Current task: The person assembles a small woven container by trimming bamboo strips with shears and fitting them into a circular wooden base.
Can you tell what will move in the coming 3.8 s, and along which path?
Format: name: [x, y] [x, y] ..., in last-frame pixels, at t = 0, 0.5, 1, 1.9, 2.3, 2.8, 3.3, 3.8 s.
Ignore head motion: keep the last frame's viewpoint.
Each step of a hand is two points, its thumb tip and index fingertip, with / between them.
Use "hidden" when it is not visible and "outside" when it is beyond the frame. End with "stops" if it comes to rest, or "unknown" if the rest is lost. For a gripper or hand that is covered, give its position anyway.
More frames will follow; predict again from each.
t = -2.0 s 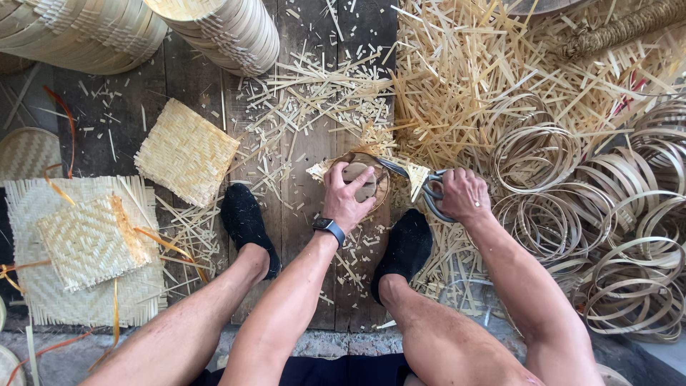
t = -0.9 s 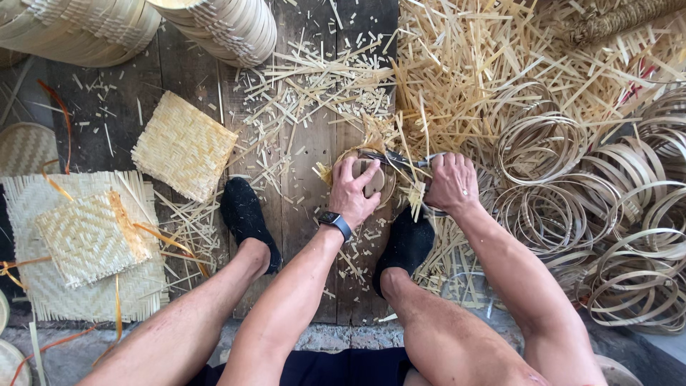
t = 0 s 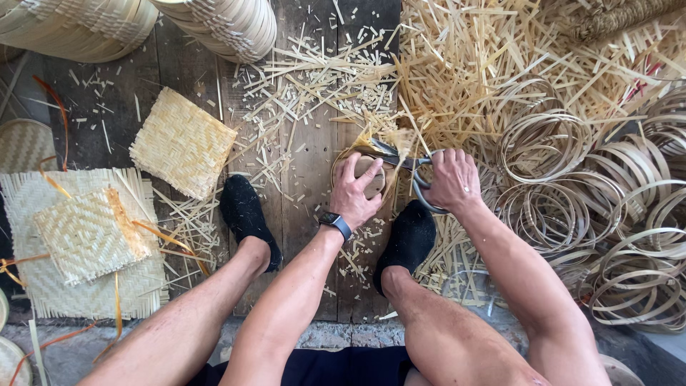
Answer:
large metal shears: [409, 164] [411, 166] [412, 167] [416, 170] [414, 169] [445, 154] stops
small round woven bamboo dish: [364, 177] [362, 177] [363, 179] [363, 179] [365, 180] [365, 182] [374, 188] [367, 187]
round wooden mold: [367, 177] [365, 177] [365, 179] [365, 179] [368, 181] [365, 184] [372, 193] [367, 189]
left hand: [379, 197]/[382, 160] [378, 198]/[375, 160] [373, 200]/[382, 170] [371, 201]/[383, 173] [365, 205]/[387, 184] [368, 150]/[358, 133] [382, 166]/[377, 159] [343, 178]/[333, 169]
right hand: [427, 182]/[445, 161] [434, 188]/[444, 165] [431, 188]/[442, 167] [430, 186]/[452, 179] [424, 187]/[451, 168] [451, 185]/[470, 176] [393, 182]/[395, 182] [391, 187]/[401, 180]

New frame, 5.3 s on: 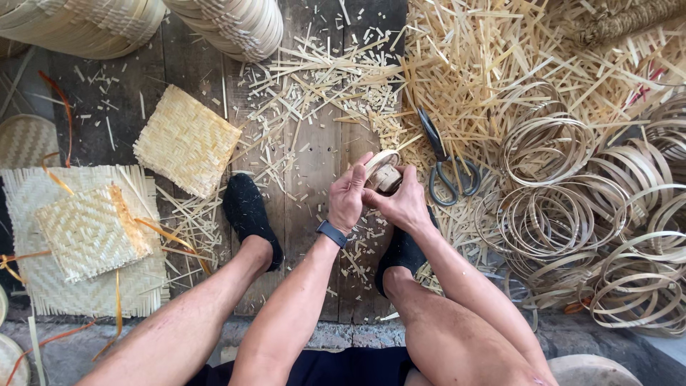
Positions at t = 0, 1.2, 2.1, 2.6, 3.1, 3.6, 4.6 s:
small round woven bamboo dish: [377, 167] [391, 162] [318, 172] [358, 191] [363, 187] [362, 187] [374, 138]
round wooden mold: [386, 179] [392, 177] [378, 183] hidden hidden hidden [359, 175]
left hand: [360, 166]/[371, 155] [379, 152]/[383, 149] [281, 140]/[306, 145] [344, 155]/[350, 153] [327, 191]/[329, 185] [330, 189]/[325, 187] [356, 185]/[370, 174]
right hand: [361, 191]/[399, 168] [370, 185]/[404, 173] [388, 207]/[400, 182] [400, 185]/[402, 173] [400, 187]/[397, 183] [400, 189]/[397, 187] [393, 188]/[395, 189]

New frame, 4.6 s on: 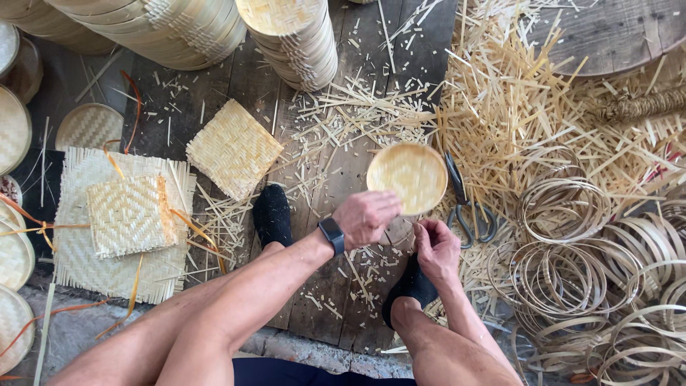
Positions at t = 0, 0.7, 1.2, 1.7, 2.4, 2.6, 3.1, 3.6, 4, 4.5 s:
small round woven bamboo dish: [407, 178] outside outside [276, 6] stops
square woven bamboo mat: [235, 148] [235, 148] [235, 148] [230, 139] [214, 126] [197, 98] [222, 125] [385, 215] [389, 212] [386, 206]
left hand: [385, 217]/[399, 209] [281, 19]/[288, 16] [281, 27]/[286, 22] [260, 174]/[233, 142] [215, 137]/[215, 143] [205, 124]/[204, 130] [228, 134]/[225, 139] [383, 256]/[380, 251] [360, 217]/[353, 212] [359, 214]/[349, 212]
right hand: [417, 226]/[418, 227] [428, 233]/[433, 226] [421, 232]/[426, 224] [418, 235]/[423, 230] [416, 238]/[421, 232] [415, 237]/[420, 232] [418, 235]/[423, 231] [421, 225]/[424, 222] [415, 223]/[426, 221] [385, 237]/[386, 213]

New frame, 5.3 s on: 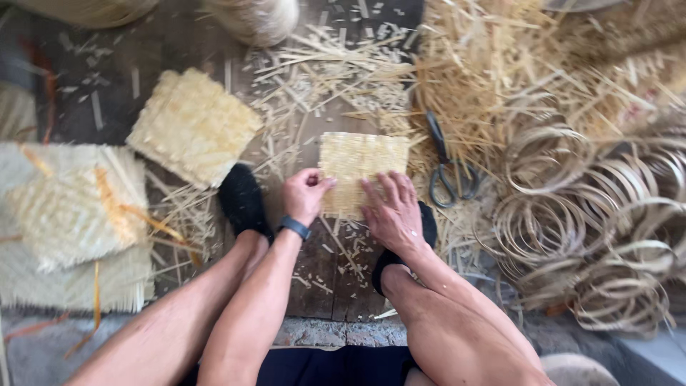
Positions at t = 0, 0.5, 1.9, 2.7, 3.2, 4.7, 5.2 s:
thin bamboo ring: hidden hidden [455, 234] [399, 200] [397, 219] [355, 182] [358, 179]
left hand: [333, 179]/[324, 174] [331, 176]/[322, 168] [440, 190]/[448, 195] [356, 145]/[379, 164] [385, 164]/[375, 182] [323, 172]/[318, 167] [325, 170]/[319, 167]
right hand: [363, 207]/[363, 178] [495, 181]/[509, 172] [469, 196]/[485, 184] [444, 164]/[429, 164] [441, 182]/[449, 215] [388, 179]/[396, 174] [390, 175]/[396, 173]

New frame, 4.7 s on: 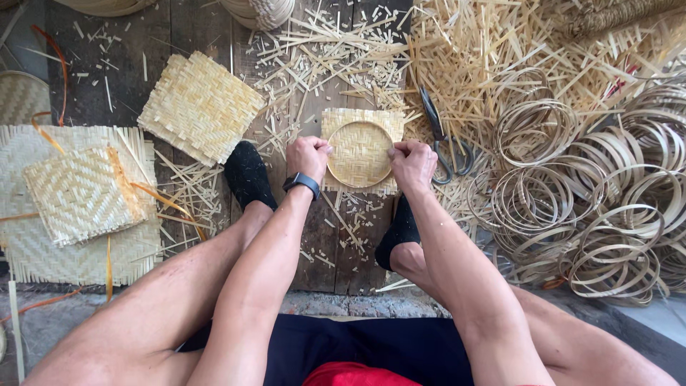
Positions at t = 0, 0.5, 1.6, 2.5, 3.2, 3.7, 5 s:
left hand: [330, 147]/[326, 143] [331, 146]/[326, 143] [371, 121]/[368, 114] [378, 105]/[373, 109] [357, 106]/[340, 92] [335, 126]/[330, 136] [381, 167]/[354, 125]
right hand: [392, 149]/[398, 145] [393, 147]/[398, 145] [367, 169]/[363, 187] [392, 124]/[395, 132] [361, 101]/[366, 106] [344, 108]/[359, 115] [441, 171]/[446, 160]

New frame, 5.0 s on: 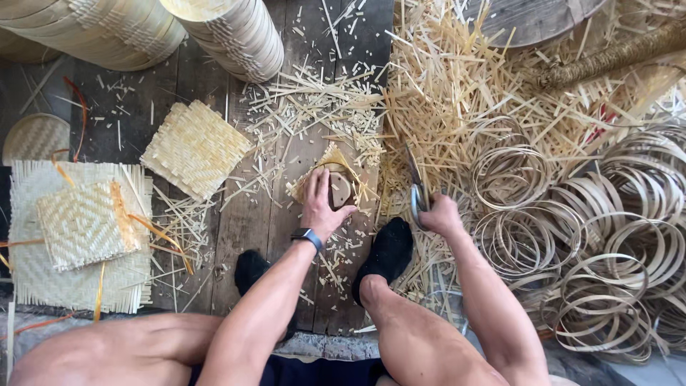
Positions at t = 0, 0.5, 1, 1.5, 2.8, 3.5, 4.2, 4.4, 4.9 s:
large metal shears: [417, 184] [397, 207] [400, 189] [395, 178] [399, 178] [386, 177] stops
round wooden mold: [336, 189] [337, 178] [342, 174] [346, 175] [347, 174] [344, 181] [340, 180] [342, 182] [344, 184]
square woven bamboo mat: [331, 183] [335, 172] [340, 168] [343, 169] [344, 171] [343, 178] [339, 178] [341, 179] [343, 182]
thin bamboo ring: [331, 189] [334, 178] [339, 172] [343, 174] [344, 174] [343, 180] [339, 179] [340, 180] [343, 183]
left hand: [352, 208]/[324, 168] [348, 201]/[349, 163] [359, 187]/[333, 155] [363, 190]/[339, 156] [361, 190]/[337, 157] [358, 193]/[352, 166] [357, 199]/[346, 169] [357, 197]/[352, 171] [352, 203]/[359, 183]
right hand: [421, 213]/[429, 201] [389, 225]/[419, 215] [407, 204]/[424, 203] [400, 195]/[421, 187] [412, 186]/[431, 183] [393, 192]/[420, 178] [396, 191]/[421, 183] [387, 192]/[416, 182] [395, 195]/[418, 182]

